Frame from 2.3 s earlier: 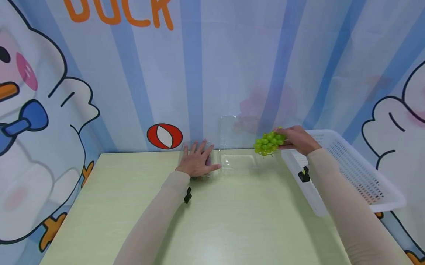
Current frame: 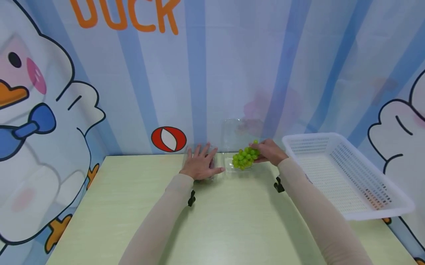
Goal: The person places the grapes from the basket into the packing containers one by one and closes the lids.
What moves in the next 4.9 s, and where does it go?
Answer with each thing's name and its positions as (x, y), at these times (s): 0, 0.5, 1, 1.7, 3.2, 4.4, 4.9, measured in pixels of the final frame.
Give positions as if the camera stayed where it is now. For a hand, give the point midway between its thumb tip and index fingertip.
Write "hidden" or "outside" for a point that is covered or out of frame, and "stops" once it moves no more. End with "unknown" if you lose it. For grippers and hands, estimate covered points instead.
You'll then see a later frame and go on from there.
right hand: (246, 147) (244, 147) (243, 149) (242, 148) (242, 153) (245, 152) (245, 157)

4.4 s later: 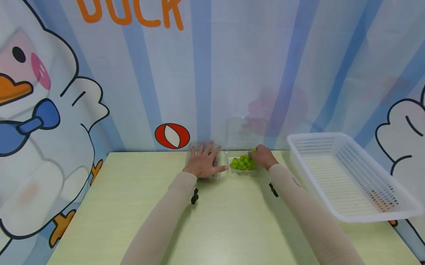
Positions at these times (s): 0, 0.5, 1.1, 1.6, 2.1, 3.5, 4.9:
right hand: (248, 150) (249, 156) (250, 155) (247, 153) (246, 151) (254, 149) (265, 162)

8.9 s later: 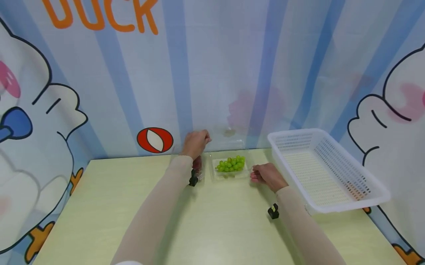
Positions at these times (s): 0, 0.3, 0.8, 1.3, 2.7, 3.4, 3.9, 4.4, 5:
left hand: (210, 140) (211, 143) (212, 147) (212, 154) (210, 164) (210, 163) unknown

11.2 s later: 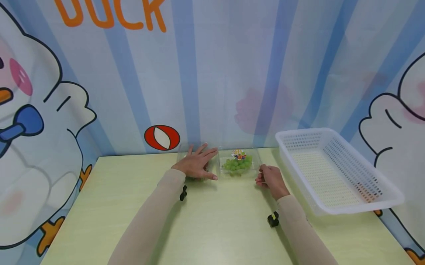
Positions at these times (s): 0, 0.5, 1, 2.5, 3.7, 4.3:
right hand: (255, 166) (254, 167) (250, 168) (244, 170) (238, 170) (232, 170)

